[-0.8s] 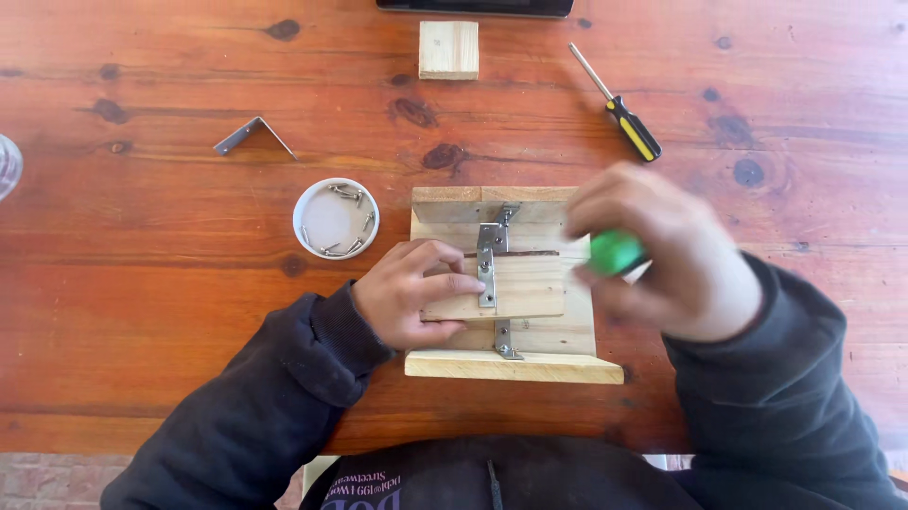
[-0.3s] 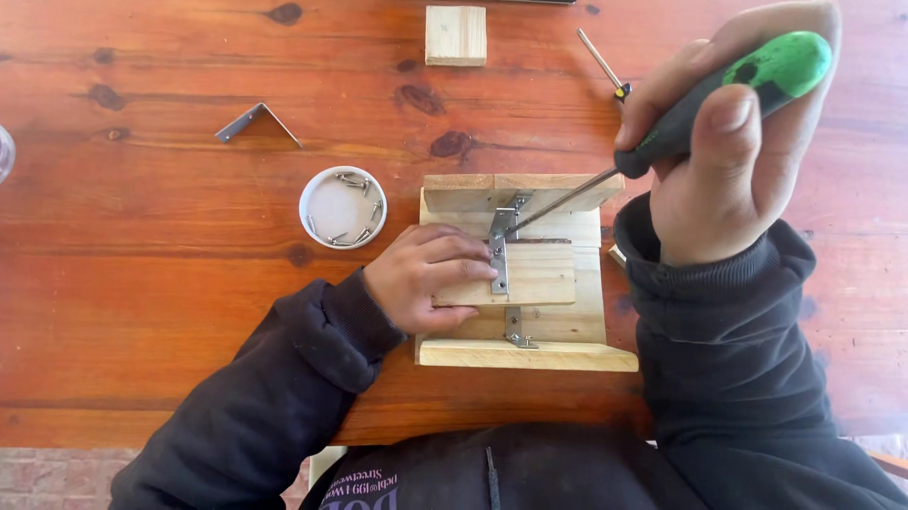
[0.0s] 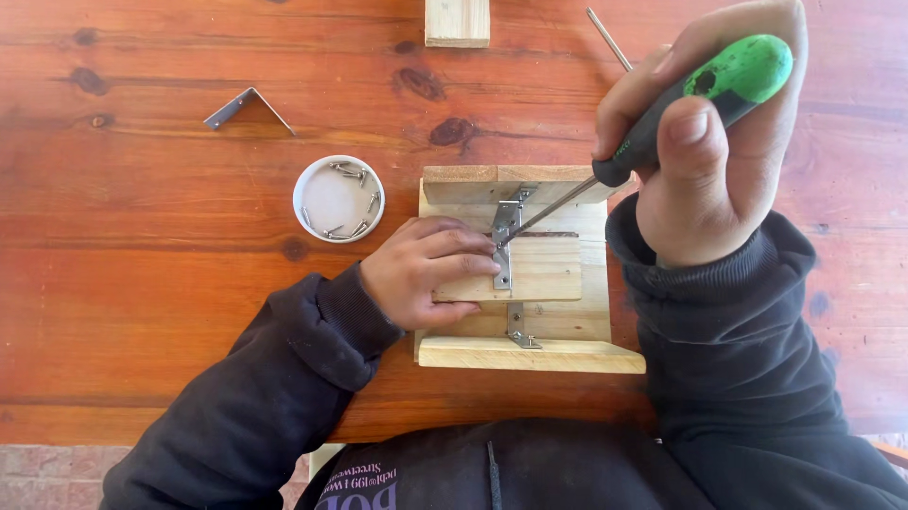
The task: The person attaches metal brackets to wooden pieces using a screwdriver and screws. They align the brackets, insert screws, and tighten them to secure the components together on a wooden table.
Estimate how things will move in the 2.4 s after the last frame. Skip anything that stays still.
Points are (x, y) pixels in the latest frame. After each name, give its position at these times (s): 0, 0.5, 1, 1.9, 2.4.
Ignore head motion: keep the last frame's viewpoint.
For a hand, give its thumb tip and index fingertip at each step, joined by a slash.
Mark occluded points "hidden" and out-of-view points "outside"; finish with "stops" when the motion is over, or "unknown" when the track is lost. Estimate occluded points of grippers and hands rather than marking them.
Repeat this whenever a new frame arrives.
green and black screwdriver: (645, 142) (609, 124) (519, 112) (537, 129) (563, 120)
right hand: (684, 104)/(673, 66) (566, 125)/(681, 5) (526, 135)/outside (534, 161)/(565, 22) (515, 133)/(601, 17)

